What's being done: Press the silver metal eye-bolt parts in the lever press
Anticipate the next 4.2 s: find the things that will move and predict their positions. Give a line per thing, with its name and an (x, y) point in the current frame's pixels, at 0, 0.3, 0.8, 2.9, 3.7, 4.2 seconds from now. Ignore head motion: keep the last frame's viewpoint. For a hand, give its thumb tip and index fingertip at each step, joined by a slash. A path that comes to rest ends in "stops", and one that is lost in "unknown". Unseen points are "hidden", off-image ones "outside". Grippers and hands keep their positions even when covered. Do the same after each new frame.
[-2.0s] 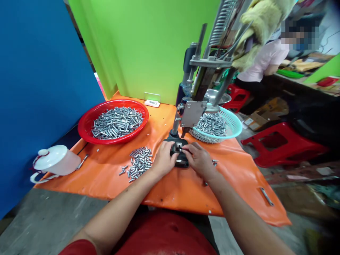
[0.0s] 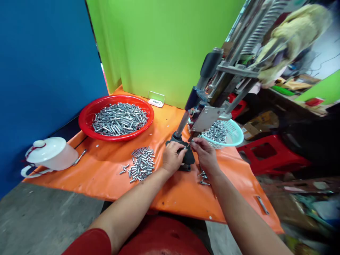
press lever with yellow cloth-wrapped handle: (292, 39) (292, 39) (292, 39) hidden (223, 169) (268, 70)
left hand: (186, 149)/(185, 148) (185, 150)/(185, 148) (185, 149)/(185, 148) (183, 151)/(183, 147) (189, 146)/(186, 151) (151, 155)/(152, 156)

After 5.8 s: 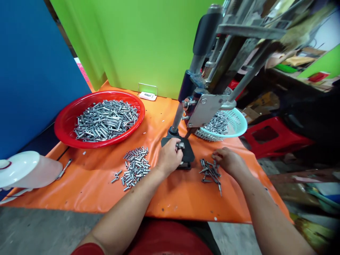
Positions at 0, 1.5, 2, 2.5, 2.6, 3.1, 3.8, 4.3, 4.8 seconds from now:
press lever with yellow cloth-wrapped handle: (299, 30) hidden hidden (232, 163) (198, 147) (226, 170) outside stops
left hand: (179, 150)/(181, 142) (184, 145)/(185, 147) (183, 145)/(184, 146) (181, 150)/(179, 147) (181, 149)/(179, 147) (187, 147)/(183, 151) (152, 148)/(150, 148) (152, 139)/(154, 140) (156, 133)/(154, 136)

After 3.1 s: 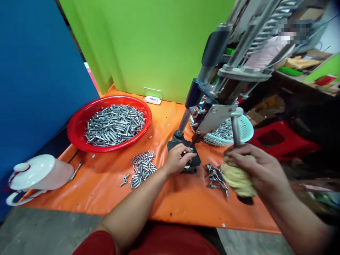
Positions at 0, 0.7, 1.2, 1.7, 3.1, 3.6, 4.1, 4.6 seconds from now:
press lever with yellow cloth-wrapped handle: (238, 177) (328, 9) stops
silver eye-bolt part: hidden hidden (157, 141) (155, 138) (184, 154) (185, 152) (185, 150) hidden
left hand: (195, 152)/(190, 155) (158, 151)/(156, 151) (159, 143)/(160, 144) (163, 137)/(161, 140) (181, 156)/(183, 152) (184, 156)/(183, 147) (186, 153)/(185, 147) (198, 170)/(200, 162)
right hand: (233, 153)/(232, 155) (266, 109)/(243, 105) (193, 173)/(189, 171) (159, 163)/(161, 162) (191, 157)/(190, 157) (191, 155)/(191, 154) (212, 160)/(211, 159) (214, 173)/(211, 172)

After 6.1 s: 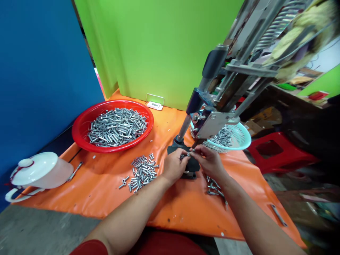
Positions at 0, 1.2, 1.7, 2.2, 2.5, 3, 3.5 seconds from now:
press lever with yellow cloth-wrapped handle: (304, 39) hidden outside (261, 169) (234, 168) (218, 162) outside
silver eye-bolt part: (185, 154) (186, 154) (186, 155) (187, 155) (187, 155) (187, 156) (177, 161)
left hand: (188, 157)/(188, 154) (191, 154)/(190, 157) (191, 154)/(190, 155) (188, 158)/(186, 154) (188, 159)/(186, 153) (192, 154)/(192, 156) (178, 145)/(186, 156)

